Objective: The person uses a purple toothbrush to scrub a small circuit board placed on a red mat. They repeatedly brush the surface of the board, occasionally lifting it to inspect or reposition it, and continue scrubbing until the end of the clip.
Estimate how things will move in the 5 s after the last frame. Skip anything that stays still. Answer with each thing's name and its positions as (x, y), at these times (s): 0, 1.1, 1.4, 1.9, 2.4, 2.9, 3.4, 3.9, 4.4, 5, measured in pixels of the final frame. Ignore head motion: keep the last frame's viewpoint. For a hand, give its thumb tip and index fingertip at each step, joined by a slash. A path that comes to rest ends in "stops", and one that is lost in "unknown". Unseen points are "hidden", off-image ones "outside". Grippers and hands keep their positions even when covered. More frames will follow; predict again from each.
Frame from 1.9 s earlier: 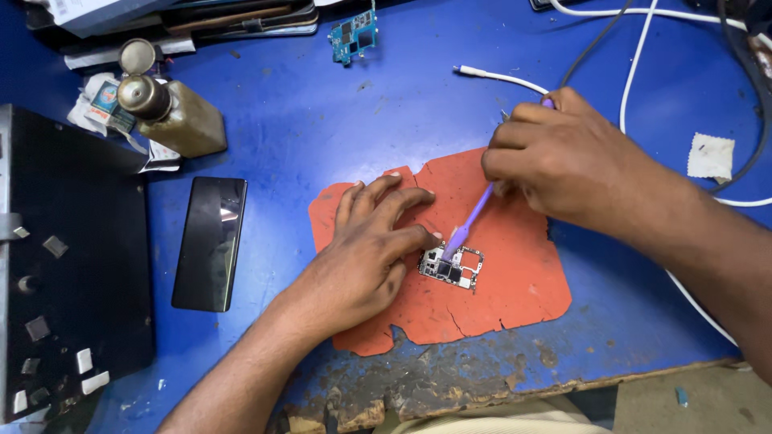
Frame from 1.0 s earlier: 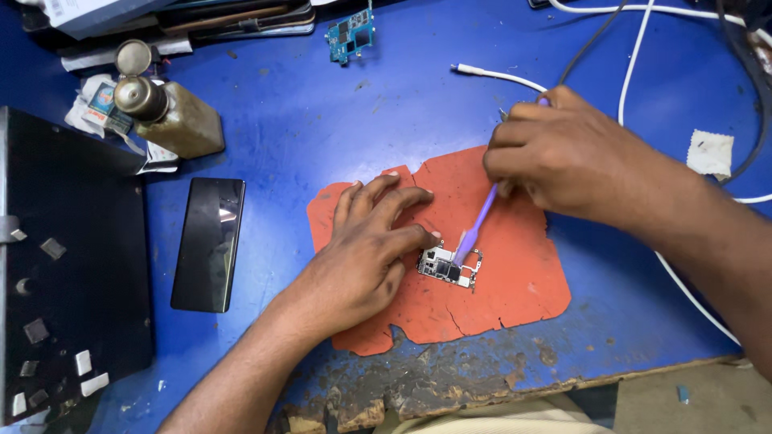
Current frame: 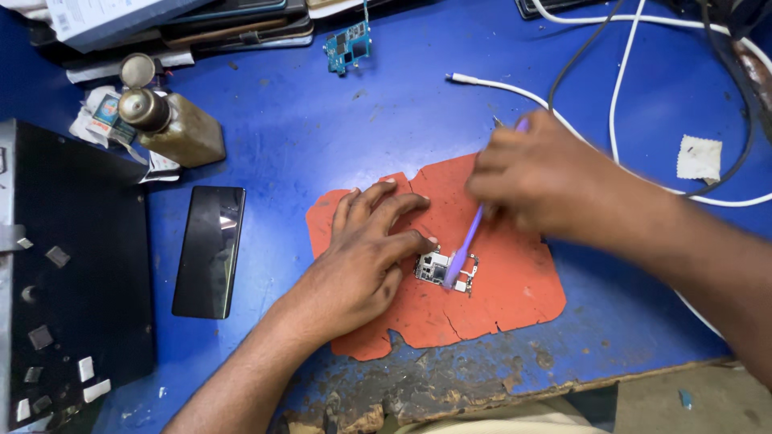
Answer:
purple toothbrush: (475, 223) (469, 242) (467, 247) (475, 226) (481, 220) (465, 248) (486, 209) (488, 179) (486, 150) (467, 238)
small silver and black circuit board: (446, 271) (448, 270) (447, 270) (446, 270) (447, 271) (447, 270) (448, 270) (449, 268) (434, 268) (428, 267)
left hand: (391, 268)/(427, 250) (385, 267)/(427, 248) (388, 268)/(426, 249) (393, 264)/(430, 248) (394, 264)/(429, 249) (388, 267)/(428, 250) (393, 265)/(426, 250) (407, 279)/(437, 248) (438, 323)/(407, 279) (429, 306)/(412, 236)
right hand: (509, 218)/(487, 210) (501, 224)/(489, 220) (502, 225)/(493, 221) (509, 223)/(492, 212) (508, 222)/(487, 209) (496, 219)/(482, 214) (498, 197)/(495, 194) (520, 153)/(517, 145) (534, 143)/(530, 123) (510, 246)/(498, 236)

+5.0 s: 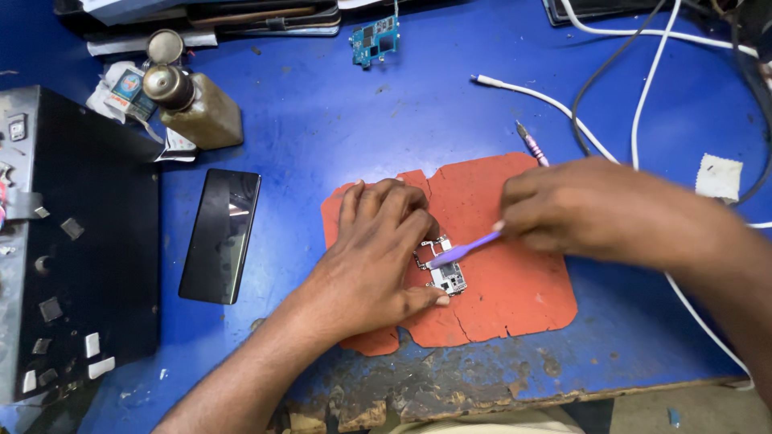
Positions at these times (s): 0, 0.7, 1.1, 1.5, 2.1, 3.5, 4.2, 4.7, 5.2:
purple toothbrush: (482, 241) (460, 256) (482, 247) (487, 242) (487, 242) (469, 251) (492, 244) (466, 255) (468, 251)
right hand: (526, 251)/(514, 241) (522, 262)/(502, 250) (520, 257)/(500, 249) (520, 250)/(498, 242) (519, 256)/(497, 247) (515, 260)/(489, 250) (524, 253)/(512, 247) (514, 262)/(487, 252) (519, 260)/(499, 245)

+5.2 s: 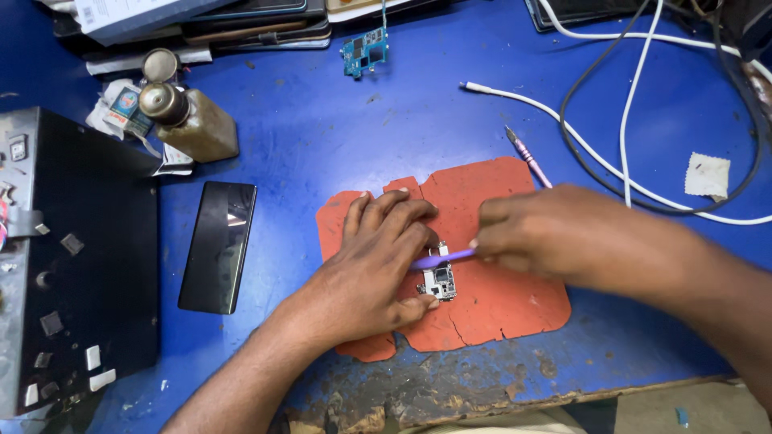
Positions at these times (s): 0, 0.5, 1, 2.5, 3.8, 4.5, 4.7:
purple toothbrush: (462, 254) (486, 243) (462, 260) (470, 269) (467, 279) (471, 275) (454, 281)
right hand: (512, 262)/(492, 247) (512, 254)/(498, 243) (515, 264)/(492, 256) (521, 269)/(498, 265) (514, 288)/(498, 279) (510, 283)/(493, 278) (506, 280)/(499, 270)

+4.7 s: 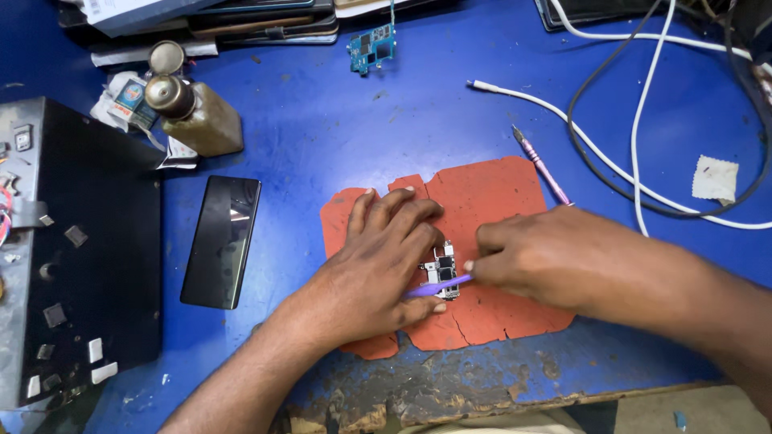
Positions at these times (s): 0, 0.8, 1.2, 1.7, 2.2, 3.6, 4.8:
purple toothbrush: (457, 281) (472, 254) (460, 261) (466, 256) (482, 249) (460, 264) (466, 260)
right hand: (510, 281)/(503, 271) (520, 263)/(496, 252) (515, 267)/(487, 257) (520, 266)/(493, 256) (525, 264)/(501, 254) (515, 270)/(482, 259) (516, 268)/(490, 260)

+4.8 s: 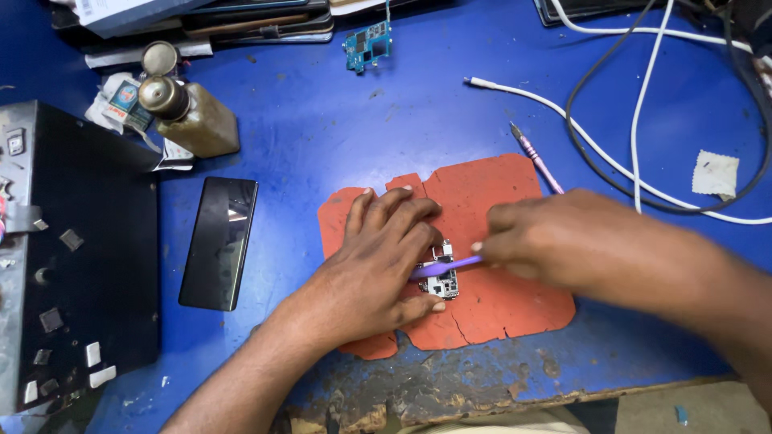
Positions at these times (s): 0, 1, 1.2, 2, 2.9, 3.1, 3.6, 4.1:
purple toothbrush: (464, 262) (488, 247) (471, 258) (511, 190) (466, 261) (477, 229) (480, 227) (468, 260)
left hand: (438, 310)/(434, 244) (438, 312)/(434, 244) (440, 310)/(433, 241) (444, 319)/(449, 247) (430, 308)/(444, 247) stops
right hand: (515, 269)/(489, 261) (513, 260)/(487, 244) (519, 267)/(496, 258) (542, 181)/(527, 162) (501, 235)/(490, 235) (497, 216)/(493, 222) (500, 220)/(492, 223) (504, 228)/(497, 235)

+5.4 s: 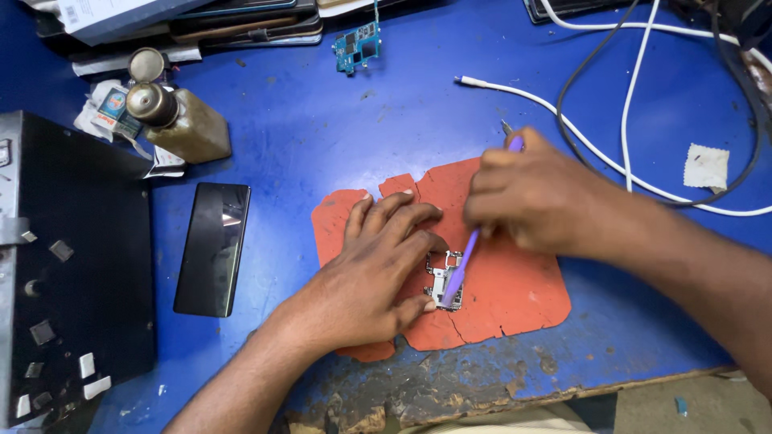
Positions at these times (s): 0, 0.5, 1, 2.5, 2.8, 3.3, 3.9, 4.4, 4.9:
purple toothbrush: (470, 244) (469, 240) (479, 222) (466, 251) (461, 260) (461, 241) (457, 254) (476, 222) (465, 257)
left hand: (427, 308)/(439, 251) (428, 309)/(439, 250) (428, 307)/(440, 249) (423, 296)/(438, 251) (420, 287)/(440, 252) (412, 278)/(438, 250) stops
right hand: (501, 224)/(488, 225) (499, 219)/(491, 220) (501, 213)/(491, 217) (497, 230)/(494, 226) (487, 231)/(486, 230) (492, 223)/(484, 224) (490, 236)/(478, 230) (486, 219)/(485, 218) (513, 234)/(492, 230)

